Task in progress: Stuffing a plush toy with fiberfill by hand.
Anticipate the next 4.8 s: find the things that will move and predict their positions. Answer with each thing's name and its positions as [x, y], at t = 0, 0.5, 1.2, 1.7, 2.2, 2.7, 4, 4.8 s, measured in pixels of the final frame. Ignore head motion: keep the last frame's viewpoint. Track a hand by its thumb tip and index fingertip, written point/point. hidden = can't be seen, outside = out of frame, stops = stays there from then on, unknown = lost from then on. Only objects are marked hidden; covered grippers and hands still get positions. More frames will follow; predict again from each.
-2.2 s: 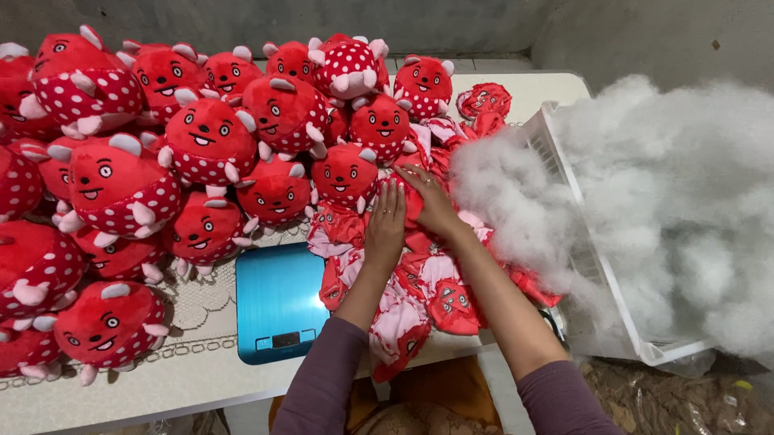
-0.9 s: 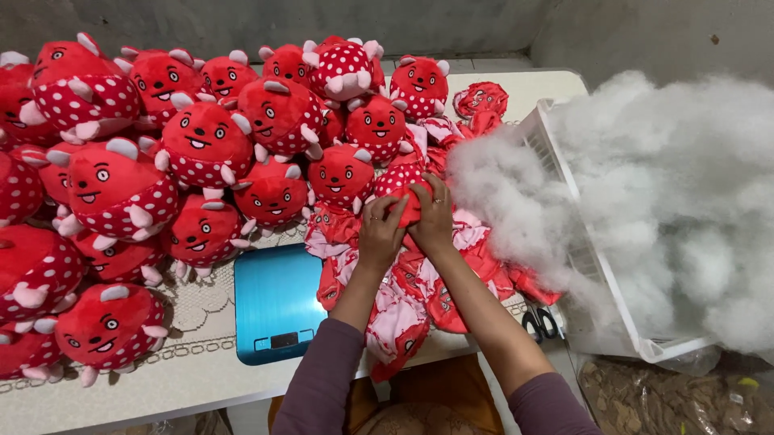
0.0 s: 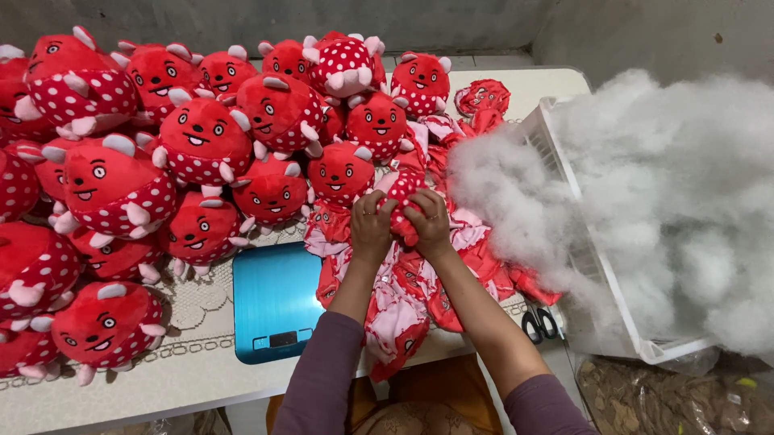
left hand: [387, 208]/[396, 202] [386, 208]/[396, 201] [390, 209]/[398, 200] [404, 213]/[403, 198] [395, 211]/[400, 199] [390, 206]/[398, 198] [391, 209]/[392, 198] [385, 205]/[398, 193]

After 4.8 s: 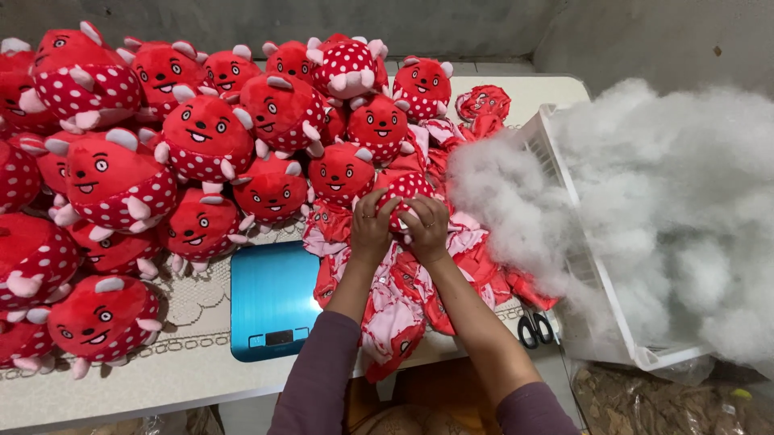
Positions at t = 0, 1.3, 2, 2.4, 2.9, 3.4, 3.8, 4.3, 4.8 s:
left hand: [385, 207]/[398, 196] [389, 208]/[398, 197] [392, 211]/[398, 201] [384, 206]/[391, 194] [389, 207]/[390, 199] [387, 204]/[396, 188] [396, 216]/[406, 186] [400, 223]/[409, 188] [401, 212]/[409, 189]
right hand: [395, 231]/[396, 210] [395, 225]/[406, 212] [401, 217]/[399, 204] [414, 208]/[410, 201] [406, 210]/[406, 198] [397, 215]/[400, 196] [403, 216]/[408, 184] [412, 204]/[405, 181] [408, 208]/[409, 191]

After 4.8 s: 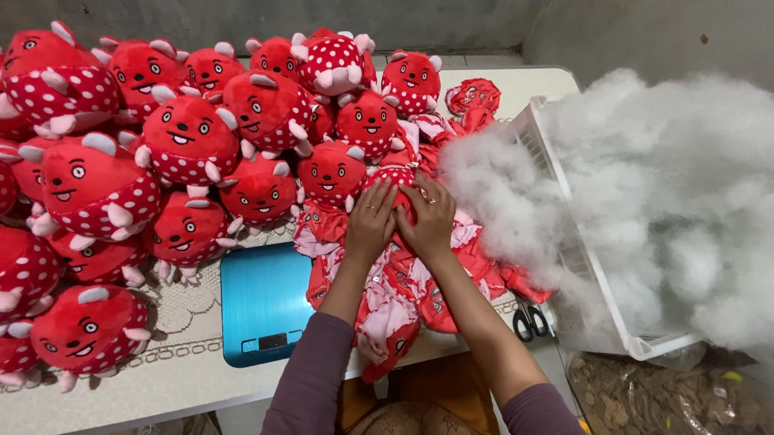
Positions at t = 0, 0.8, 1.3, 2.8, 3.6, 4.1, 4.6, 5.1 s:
white fiberfill tuft: hidden [454, 200] [449, 199] [404, 201] [394, 216] [396, 215] [398, 213] hidden
left hand: [392, 209]/[399, 186] [442, 192]/[448, 186] [438, 189]/[450, 164] [409, 204]/[397, 184] [382, 206]/[382, 184] [391, 208]/[392, 189] stops
right hand: [399, 206]/[400, 188] [450, 205]/[443, 165] [457, 192]/[453, 184] [409, 215]/[395, 182] [399, 220]/[401, 218] [402, 189]/[396, 173] [396, 220]/[401, 183] [400, 199]/[399, 184]

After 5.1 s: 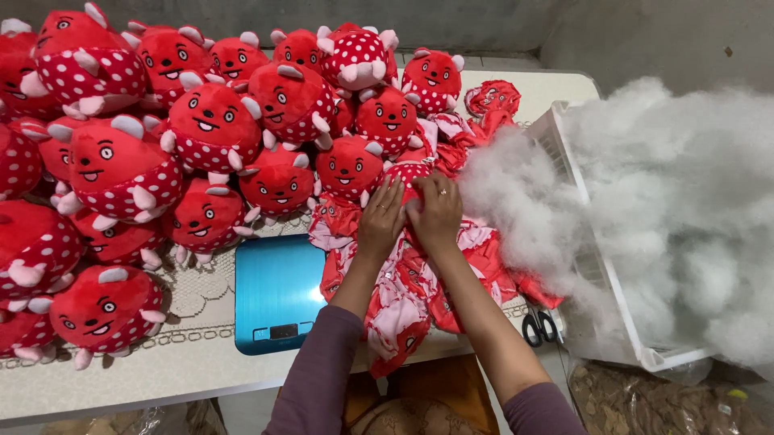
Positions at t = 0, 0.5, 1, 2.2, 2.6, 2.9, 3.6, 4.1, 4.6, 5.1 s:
right hand: [416, 197]/[415, 181] [413, 190]/[413, 165] [411, 206]/[407, 192] [422, 210]/[419, 159] [423, 197]/[406, 147] [405, 175]/[390, 162] [415, 200]/[396, 158] [404, 185]/[406, 151] [400, 218]/[421, 179] [412, 199]/[411, 185]

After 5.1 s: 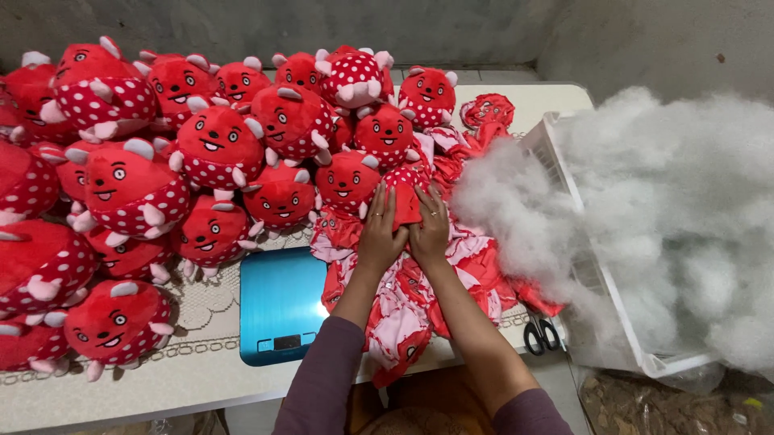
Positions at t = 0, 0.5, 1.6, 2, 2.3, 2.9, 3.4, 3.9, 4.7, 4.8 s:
left hand: [400, 222]/[395, 188] [398, 215]/[394, 187] [406, 218]/[403, 209] [402, 218]/[405, 199] [407, 220]/[405, 210] [401, 214]/[403, 196] [403, 219]/[404, 196] [407, 219]/[409, 213] [411, 222]/[411, 198] [410, 223]/[411, 199]
right hand: [410, 209]/[409, 196] [415, 213]/[414, 189] [418, 214]/[412, 210] [413, 221]/[411, 195] [415, 217]/[408, 206] [413, 218]/[414, 194] [422, 225]/[414, 220] [418, 214]/[409, 207] [405, 215]/[412, 193] [408, 218]/[409, 193]

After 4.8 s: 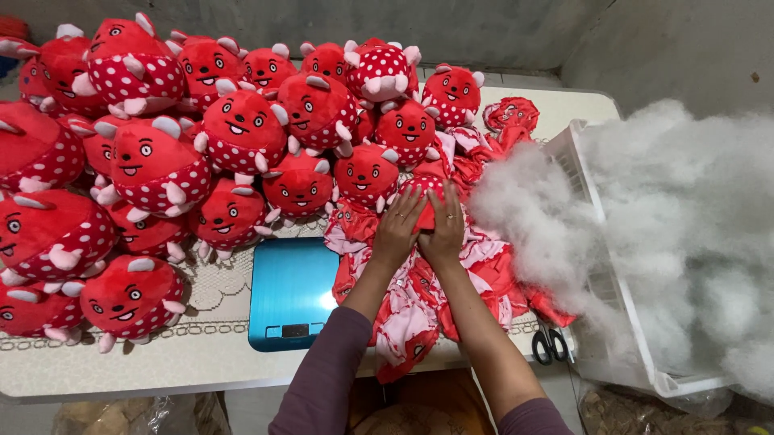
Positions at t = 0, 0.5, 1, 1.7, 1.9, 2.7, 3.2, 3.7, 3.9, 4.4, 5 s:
white fiberfill tuft: hidden hidden hidden [484, 206] [481, 210] [472, 210] [468, 205] [477, 211] [471, 210] [450, 212] [425, 228]
left hand: [426, 220]/[429, 196] [423, 217]/[429, 199] [431, 232]/[426, 206] [468, 209]/[477, 200] [472, 212]/[479, 207] [463, 208]/[467, 202] [452, 207]/[461, 183] [459, 198]/[446, 200] [456, 208]/[443, 191] [425, 226]/[429, 185] [426, 212]/[416, 185]
right hand: [424, 216]/[428, 190] [425, 213]/[429, 191] [434, 227]/[428, 195] [477, 220]/[487, 194] [481, 213]/[474, 180] [476, 212]/[466, 193] [477, 208]/[481, 200] [481, 221]/[491, 200] [464, 214]/[480, 171] [462, 202]/[449, 195] [424, 221]/[426, 219]

